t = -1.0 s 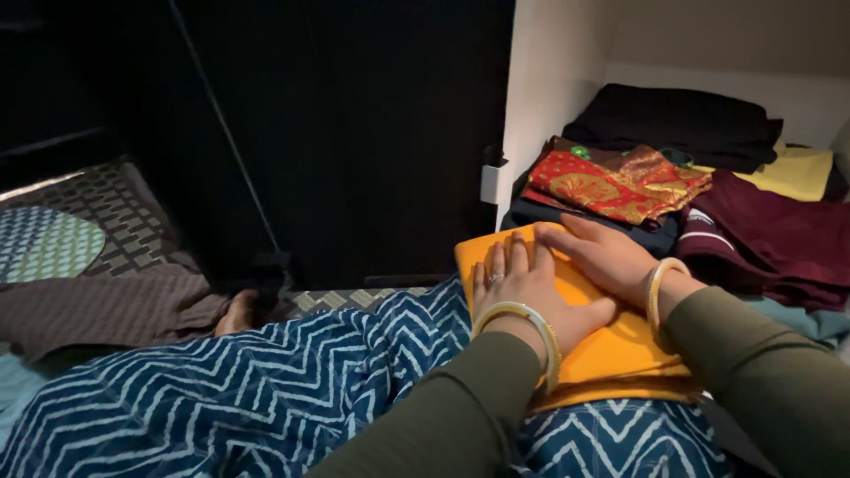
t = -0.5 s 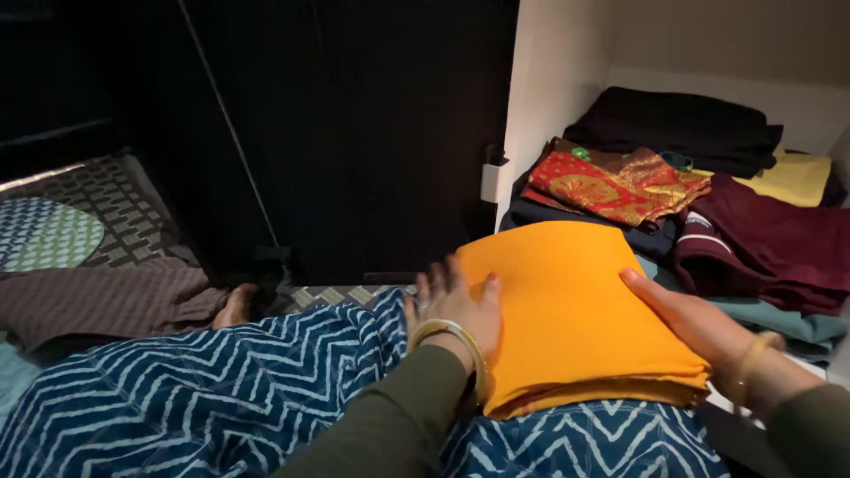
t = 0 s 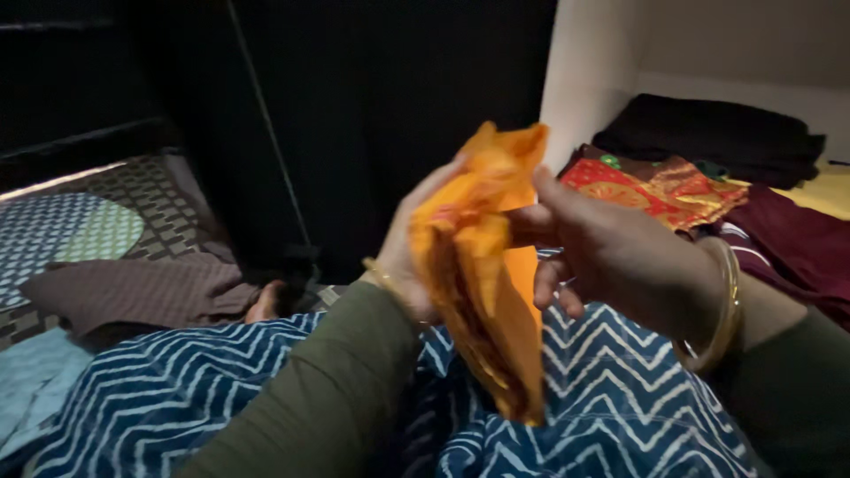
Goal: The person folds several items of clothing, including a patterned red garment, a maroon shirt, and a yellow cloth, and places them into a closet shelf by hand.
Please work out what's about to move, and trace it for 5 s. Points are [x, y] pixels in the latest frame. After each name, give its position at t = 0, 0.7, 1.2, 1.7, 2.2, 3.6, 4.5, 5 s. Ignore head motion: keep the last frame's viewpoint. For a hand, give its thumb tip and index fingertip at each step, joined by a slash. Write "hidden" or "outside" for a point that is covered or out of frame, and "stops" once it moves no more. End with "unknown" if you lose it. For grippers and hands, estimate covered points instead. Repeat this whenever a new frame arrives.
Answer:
orange-yellow cloth with pink stripe: [486, 263] [570, 287] [564, 277] [562, 289] [570, 306] [591, 282] [599, 281] [605, 276]
left hand: [459, 156]/[520, 172] [490, 253]/[515, 268] [485, 292]/[492, 277] [462, 298]/[479, 299] [496, 302]/[493, 293] [495, 293]/[470, 263] [517, 283]/[509, 263] [560, 299]/[569, 242]
right hand: [541, 171]/[486, 206] [540, 307]/[528, 257] [508, 333]/[487, 307] [550, 282]/[537, 276] [582, 256]/[536, 275] [638, 231]/[634, 246] [685, 212]/[625, 217] [694, 220]/[639, 221]

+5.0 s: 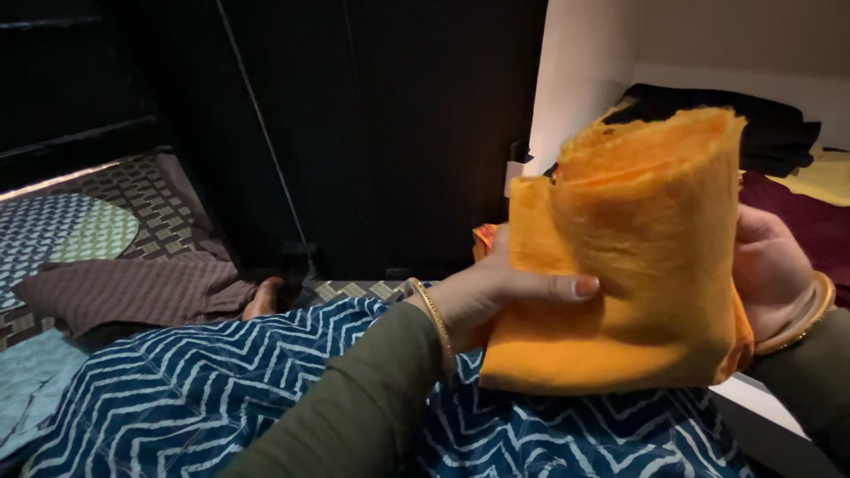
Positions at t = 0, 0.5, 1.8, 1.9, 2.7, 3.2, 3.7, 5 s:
orange-yellow cloth with pink stripe: [622, 266] [603, 287] [605, 304] [609, 290] [605, 292] [600, 297] [608, 305] [592, 295]
left hand: [577, 288]/[583, 232] [534, 285]/[497, 240] [515, 273]/[451, 237] [520, 258]/[467, 195] [502, 242]/[486, 180] [601, 256]/[567, 227] [542, 236]/[529, 210] [527, 220]/[509, 220]
right hand: [712, 208]/[655, 209] [699, 226]/[647, 266] [672, 261]/[657, 287] [671, 234]/[662, 237] [673, 241]/[661, 184] [596, 257]/[582, 222] [627, 227]/[641, 207] [608, 225]/[618, 195]

